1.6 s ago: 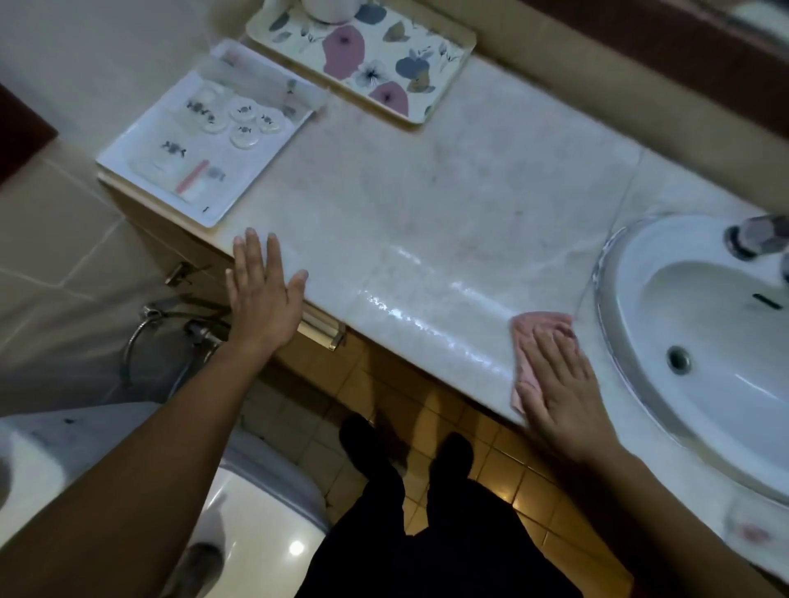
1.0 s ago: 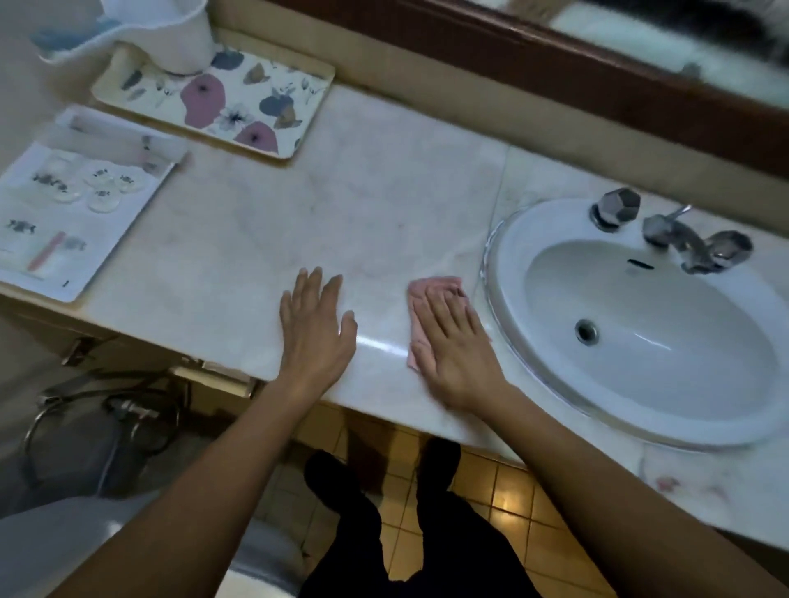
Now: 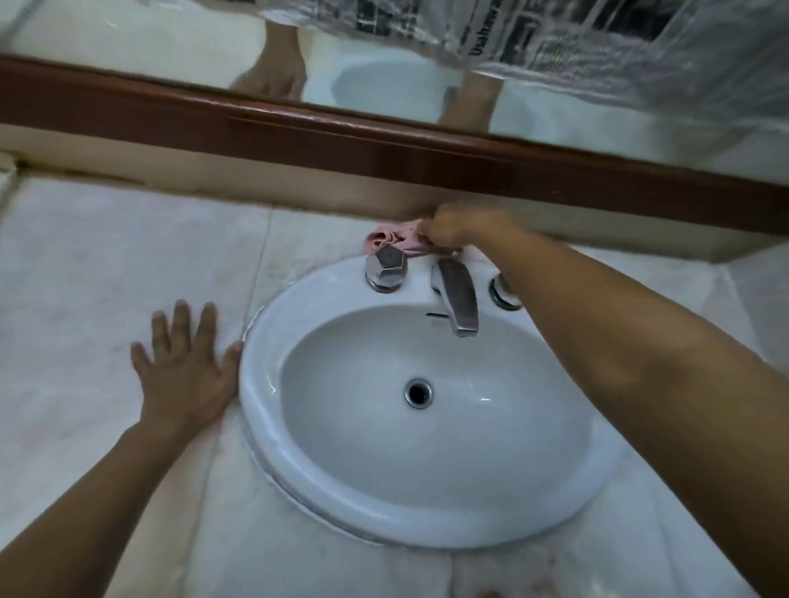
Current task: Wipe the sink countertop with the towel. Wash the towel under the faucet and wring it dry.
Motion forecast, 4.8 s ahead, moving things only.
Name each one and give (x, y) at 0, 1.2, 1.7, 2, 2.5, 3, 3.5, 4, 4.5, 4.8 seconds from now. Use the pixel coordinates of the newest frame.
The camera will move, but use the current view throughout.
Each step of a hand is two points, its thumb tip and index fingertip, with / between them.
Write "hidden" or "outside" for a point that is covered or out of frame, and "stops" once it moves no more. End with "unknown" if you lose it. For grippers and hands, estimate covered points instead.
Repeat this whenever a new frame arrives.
pink towel: (404, 238) (578, 300) (601, 315) (632, 470) (247, 594) (139, 502) outside (288, 590) (439, 477) (459, 382)
left hand: (234, 345)/(204, 308) (362, 299)/(347, 265) (362, 299)/(347, 264) (360, 298)/(347, 261) (167, 449)/(175, 402) outside outside (141, 594)/(155, 528) (407, 455)/(406, 418) (452, 391)/(451, 390)
right hand: (423, 227)/(438, 237) (577, 309)/(566, 322) (614, 335)/(602, 326) (631, 511)/(625, 490) outside/(237, 593) (136, 550)/(157, 510) outside (346, 588)/(311, 570) (501, 438)/(476, 418) (545, 301)/(541, 284)

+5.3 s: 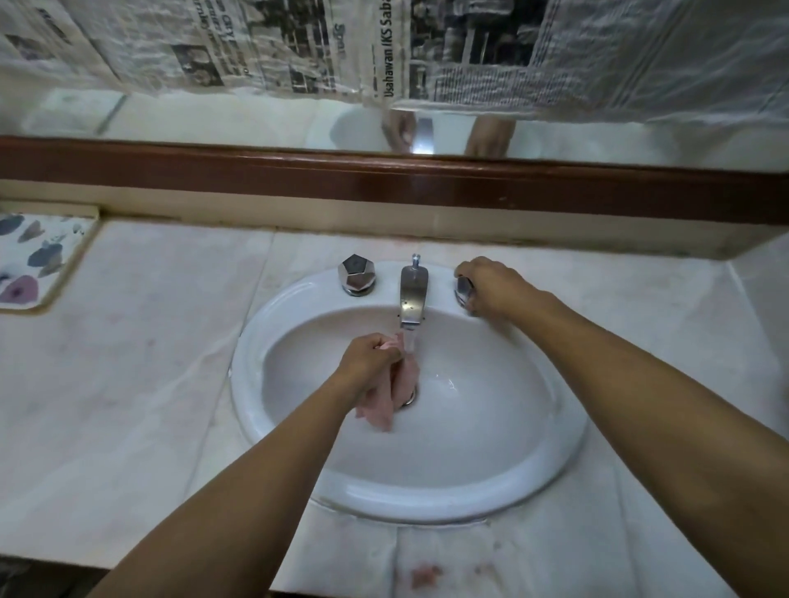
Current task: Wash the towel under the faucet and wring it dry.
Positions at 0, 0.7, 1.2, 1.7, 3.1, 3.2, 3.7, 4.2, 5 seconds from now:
pink towel: (390, 385) (408, 372) (425, 390) (409, 383) (423, 358) (420, 363) (397, 381) (401, 394) (364, 401)
left hand: (399, 352)/(401, 357) (402, 360)/(406, 349) (407, 376)/(411, 362) (404, 387)/(418, 390) (418, 343)/(434, 336) (419, 343)/(432, 349) (391, 375)/(387, 379) (406, 385)/(394, 358) (340, 315)/(361, 314)
right hand: (467, 300)/(462, 287) (420, 353)/(409, 342) (434, 357)/(419, 365) (419, 360)/(413, 364) (454, 329)/(456, 311) (477, 308)/(470, 277) (469, 290)/(480, 274) (407, 364)/(408, 361) (393, 392)/(406, 376)

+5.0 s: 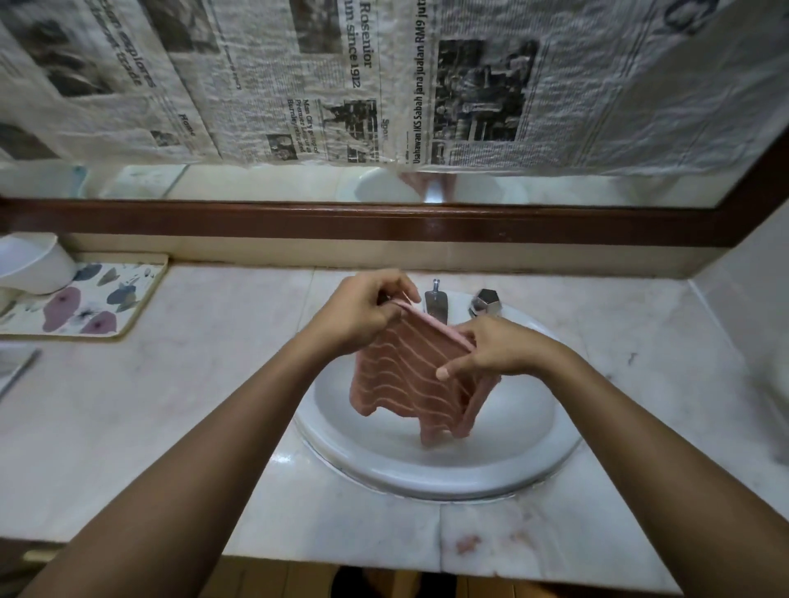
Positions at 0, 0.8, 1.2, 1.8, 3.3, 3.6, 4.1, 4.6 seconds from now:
pink towel: (417, 372) (443, 352) (434, 347) (434, 358) (442, 363) (436, 349) (461, 336) (469, 335)
left hand: (397, 308)/(415, 303) (421, 350)/(438, 372) (418, 318)/(424, 300) (365, 327)/(353, 315) (420, 347)/(416, 342) (431, 325)/(437, 320) (458, 379)/(462, 377) (483, 376)/(476, 330)
right hand: (437, 366)/(445, 356) (462, 287)/(439, 276) (450, 324)/(453, 333) (503, 334)/(504, 318) (463, 320)/(449, 316) (448, 335)/(436, 319) (493, 310)/(480, 299) (482, 319)/(471, 308)

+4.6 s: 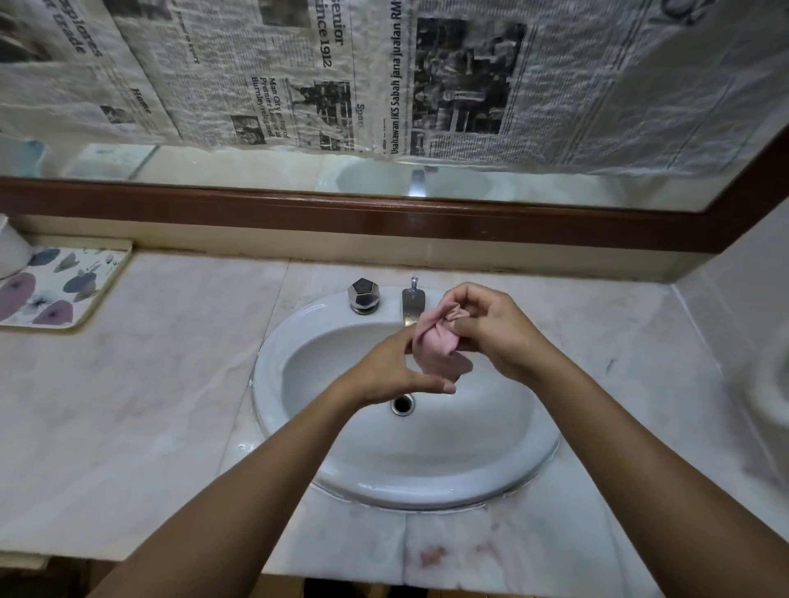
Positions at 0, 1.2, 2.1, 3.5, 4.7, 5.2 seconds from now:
pink towel: (440, 343) (429, 357) (429, 356) (425, 354) (429, 380) (426, 359)
left hand: (453, 388)/(449, 336) (440, 394)/(441, 381) (415, 374)/(412, 369) (399, 346)/(413, 337) (410, 382)/(406, 382) (400, 358)/(409, 335)
right hand: (455, 326)/(443, 315) (432, 349)/(432, 336) (445, 329)/(439, 337) (425, 367)/(437, 371) (446, 394)/(452, 393) (424, 387)/(427, 357)

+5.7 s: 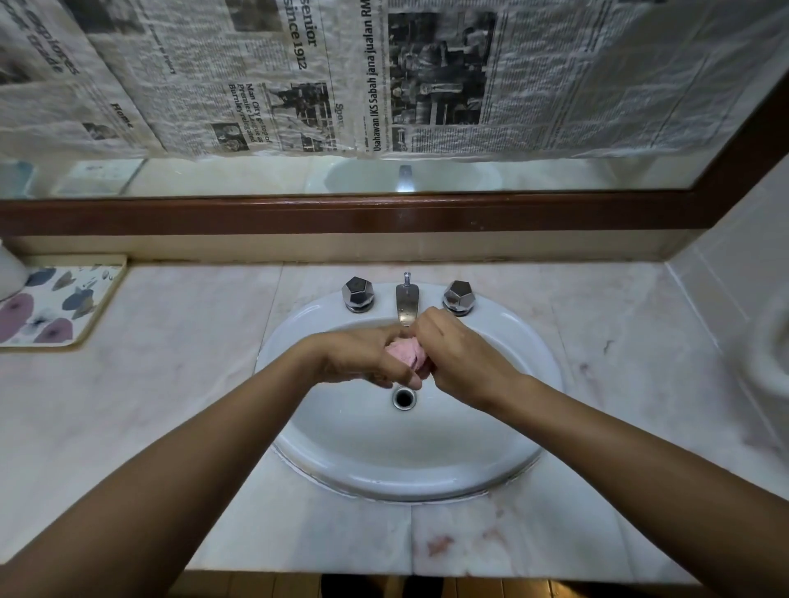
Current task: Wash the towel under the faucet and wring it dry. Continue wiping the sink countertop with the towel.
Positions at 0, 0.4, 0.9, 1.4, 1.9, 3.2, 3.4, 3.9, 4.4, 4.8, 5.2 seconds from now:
pink towel: (407, 355) (415, 359) (419, 370) (420, 356) (413, 354) (352, 375) (408, 399) (483, 453) (666, 536) (644, 486) (650, 346)
left hand: (417, 388)/(425, 360) (414, 366)/(403, 367) (402, 376)/(399, 369) (420, 380)/(414, 351) (391, 363)/(395, 356) (334, 361)/(326, 365) (315, 387)/(305, 397) (441, 387)/(444, 393) (592, 478)/(601, 472) (573, 434)/(576, 403) (558, 425)/(554, 384)
right hand: (439, 353)/(422, 341) (438, 352)/(424, 338) (425, 398)/(432, 389) (426, 378)/(424, 363) (439, 340)/(433, 338) (431, 313)/(416, 311) (484, 326)/(477, 329) (544, 421)/(538, 407) (710, 492)/(678, 476) (624, 487)/(626, 445) (624, 358)/(626, 335)

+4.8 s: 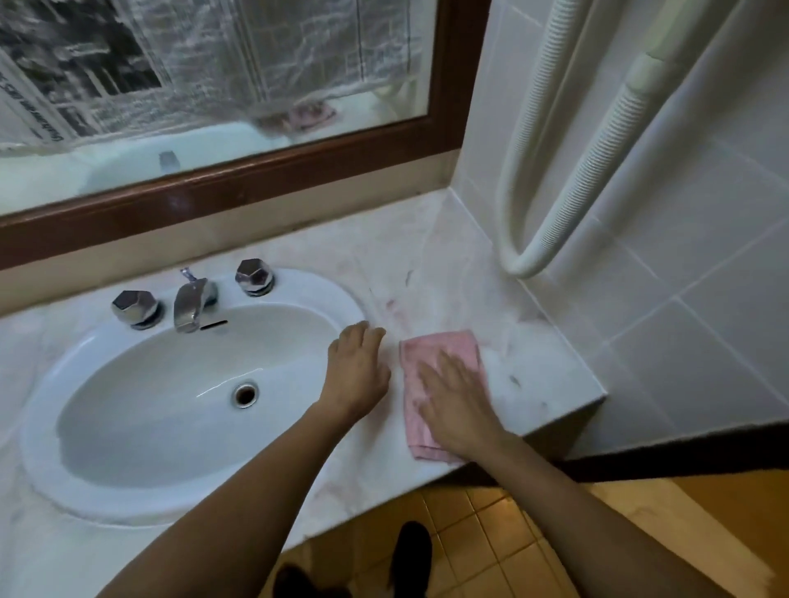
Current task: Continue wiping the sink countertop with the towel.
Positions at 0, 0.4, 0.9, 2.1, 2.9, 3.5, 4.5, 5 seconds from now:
pink towel: (440, 388) (440, 266) (400, 231) (427, 339) (364, 469) outside outside outside
left hand: (376, 368)/(377, 340) (369, 365)/(360, 329) (368, 363)/(358, 328) (345, 463)/(337, 425) (245, 552)/(242, 512) outside outside outside
right hand: (423, 397)/(423, 360) (421, 283)/(424, 262) (381, 242)/(380, 223) (398, 354)/(398, 321) (332, 509)/(334, 453) outside outside outside

